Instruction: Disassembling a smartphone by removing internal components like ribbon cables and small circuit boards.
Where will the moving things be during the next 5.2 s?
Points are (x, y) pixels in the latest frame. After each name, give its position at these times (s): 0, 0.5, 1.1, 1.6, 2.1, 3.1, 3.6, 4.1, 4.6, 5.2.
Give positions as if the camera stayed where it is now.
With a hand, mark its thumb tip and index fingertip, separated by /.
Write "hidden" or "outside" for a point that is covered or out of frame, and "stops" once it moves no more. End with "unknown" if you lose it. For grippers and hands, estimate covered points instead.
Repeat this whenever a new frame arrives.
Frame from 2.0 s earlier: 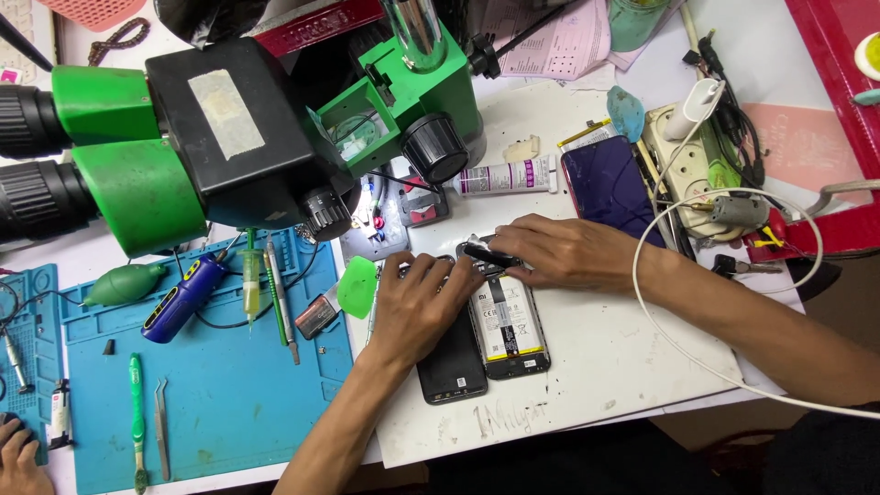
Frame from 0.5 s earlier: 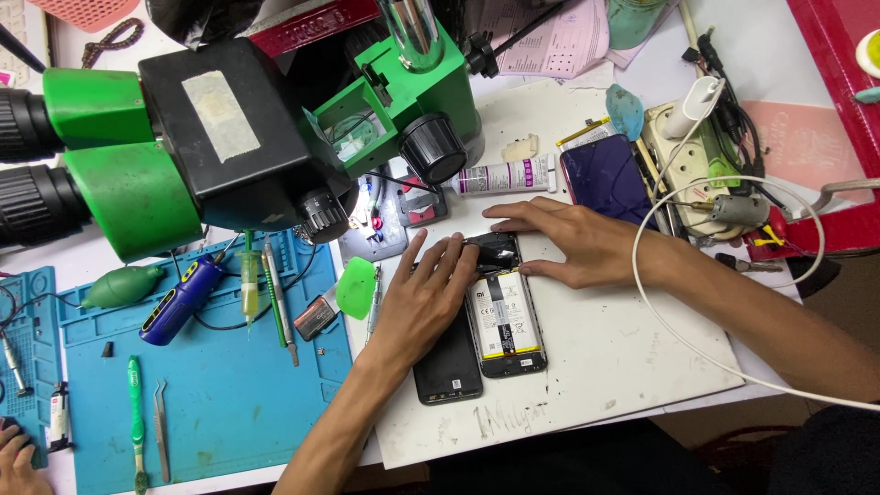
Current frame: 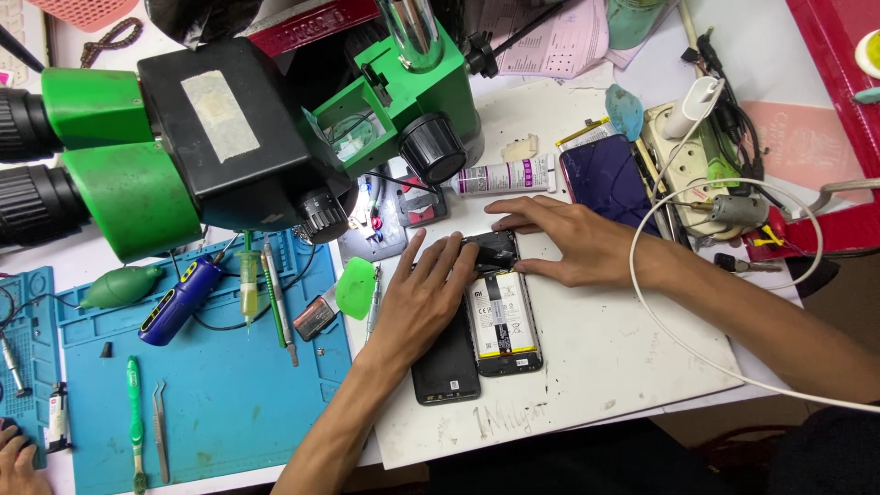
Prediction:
left hand: (473, 270)/(475, 247) (474, 271)/(475, 242) (473, 273)/(470, 239) (472, 272)/(466, 243) (354, 266)/(350, 271) (464, 247)/(451, 254) (480, 238)/(465, 247) (480, 233)/(473, 242) (512, 225)/(511, 226) (500, 214)/(509, 215)
right hand: (521, 267)/(489, 205) (516, 269)/(490, 203) (516, 269)/(488, 209) (508, 262)/(495, 235) (507, 264)/(494, 236) (506, 265)/(516, 235) (507, 264)/(518, 235) (506, 265)/(519, 236) (510, 263)/(529, 240) (509, 263)/(533, 239)

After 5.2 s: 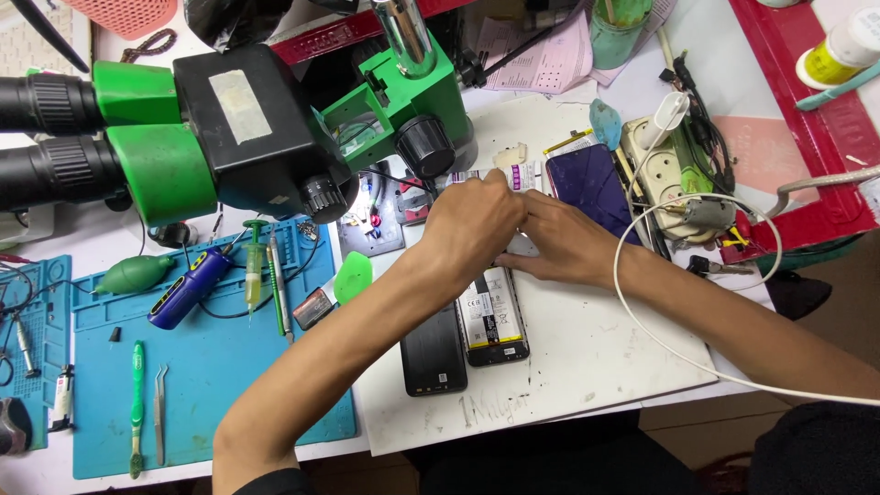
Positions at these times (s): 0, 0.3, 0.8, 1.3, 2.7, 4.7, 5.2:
black plastic motherboard cover: hidden hidden hidden hidden (475, 249) (464, 214) (464, 214)
left hand: (487, 211)/(496, 213) (486, 228)/(523, 198) (494, 228)/(512, 208) (477, 216)/(483, 215) (452, 249)/(454, 236) unknown
right hand: (496, 259)/(519, 238) (500, 262)/(520, 239) (500, 263)/(524, 241) (494, 261)/(508, 235) (496, 260)/(480, 200) (495, 298)/(472, 233) (500, 303)/(474, 239)

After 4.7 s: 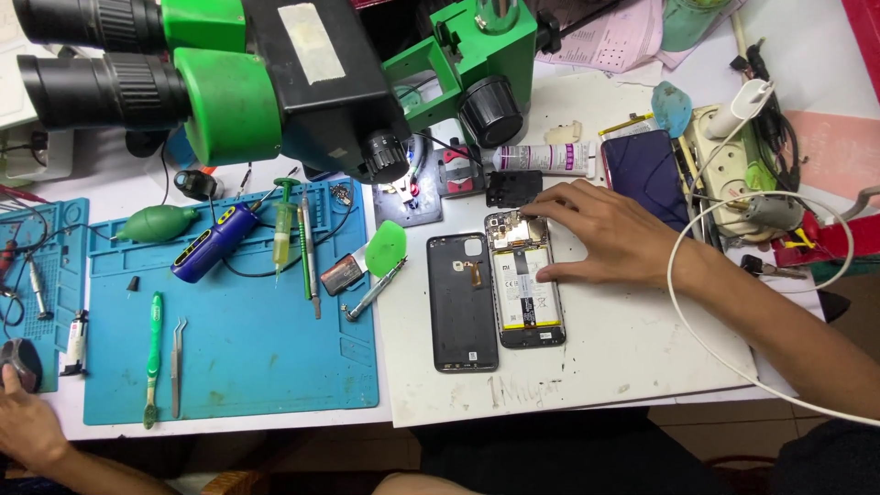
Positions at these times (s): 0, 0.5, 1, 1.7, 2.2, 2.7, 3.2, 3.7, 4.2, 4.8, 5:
right hand: (540, 279)/(523, 210) (543, 285)/(522, 217) (540, 291)/(527, 224) (545, 323)/(525, 234) (544, 319)/(534, 256) (532, 283)/(511, 244) (534, 285)/(498, 246) (534, 286)/(492, 243) (532, 289)/(494, 248) (530, 290)/(498, 241) (537, 286)/(505, 239)

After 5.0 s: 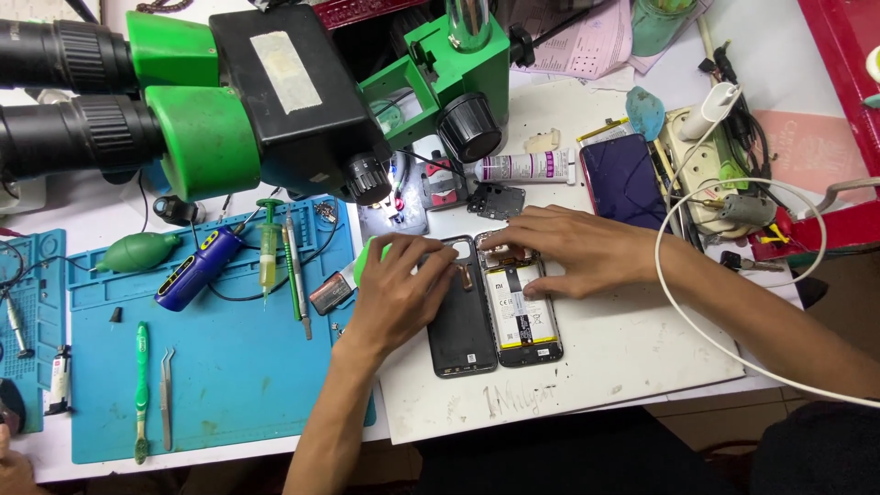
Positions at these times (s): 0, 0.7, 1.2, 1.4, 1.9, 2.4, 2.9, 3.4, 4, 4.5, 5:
silver precision screwdriver: (369, 305) (383, 295) (408, 275) (420, 254) (417, 243) (416, 236) (415, 236) hidden hidden hidden (455, 230)
black phone back cover: (458, 309) (458, 309) (458, 309) (461, 305) (451, 297) (449, 288) stops
left hand: (449, 261)/(452, 259) (378, 311)/(370, 306) (404, 285)/(412, 280) (432, 282)/(426, 260) (426, 268)/(418, 244) (426, 248)/(415, 234) (426, 245)/(416, 234) (447, 239)/(443, 211) (455, 239)/(446, 204) (456, 233)/(447, 202) (468, 227)/(463, 192)
right hand: (527, 297)/(492, 251) (551, 371)/(549, 319) (551, 367)/(551, 319) (551, 366)/(551, 319) (550, 364)/(548, 318) stops

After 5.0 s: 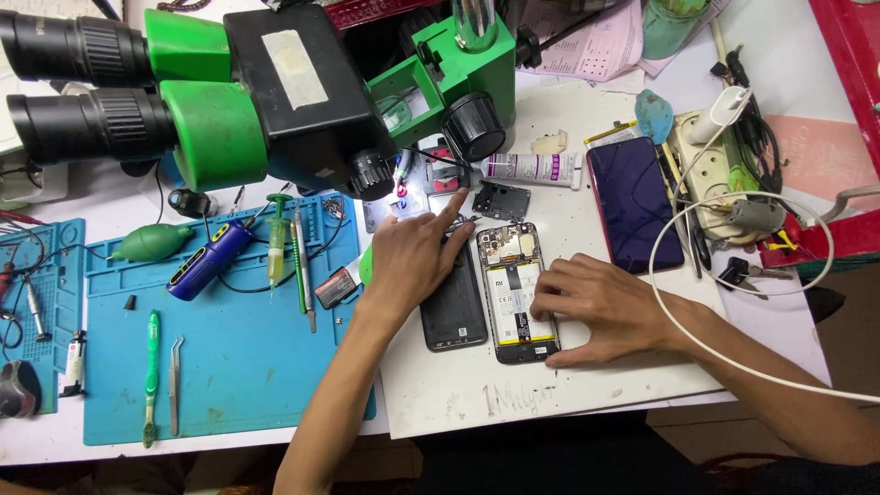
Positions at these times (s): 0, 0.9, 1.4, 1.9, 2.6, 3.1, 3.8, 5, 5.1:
silver precision screwdriver: (455, 228) (409, 227) (409, 225) (408, 227) (406, 217) (361, 227) (344, 248) (354, 213) (354, 212)
black phone back cover: (451, 287) (448, 280) (446, 280) (446, 276) (444, 268) (435, 267) stops
green plastic pry pick: (366, 267) (366, 267) (366, 267) (366, 267) (366, 267) (366, 267) (366, 267) (369, 245) (369, 245)
left hand: (468, 226)/(464, 190) (414, 242)/(411, 224) (411, 231)/(396, 232) (408, 232)/(398, 231) (402, 226)/(395, 226) (376, 232)/(358, 235) (364, 286)/(343, 263) (368, 216)/(350, 209) (370, 217)/(352, 212)

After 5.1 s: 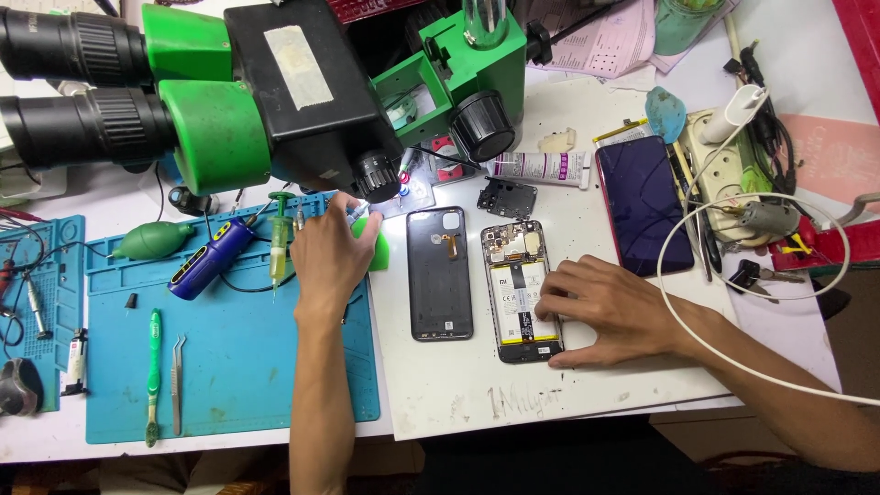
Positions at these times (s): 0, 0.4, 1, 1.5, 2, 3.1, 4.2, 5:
silver precision screwdriver: (357, 212) (356, 213) (377, 241) hidden hidden hidden hidden hidden
opened smartphone with exposed battery: (521, 292) (521, 291) (522, 291) (518, 283) (515, 283) (515, 281) (509, 273) (506, 272)
left hand: (373, 217)/(355, 211) (374, 219)/(355, 210) (394, 251)/(385, 246) (493, 332)/(489, 333) (481, 331)/(500, 332) (499, 340)/(519, 345) (484, 352)/(530, 323) (483, 329)/(512, 321)
right hand: (544, 364)/(545, 315) (544, 364)/(543, 315) (546, 363)/(543, 314) (539, 352)/(541, 311) (538, 353)/(545, 329) (534, 350)/(554, 331) (532, 347)/(543, 327) (531, 345)/(540, 326)

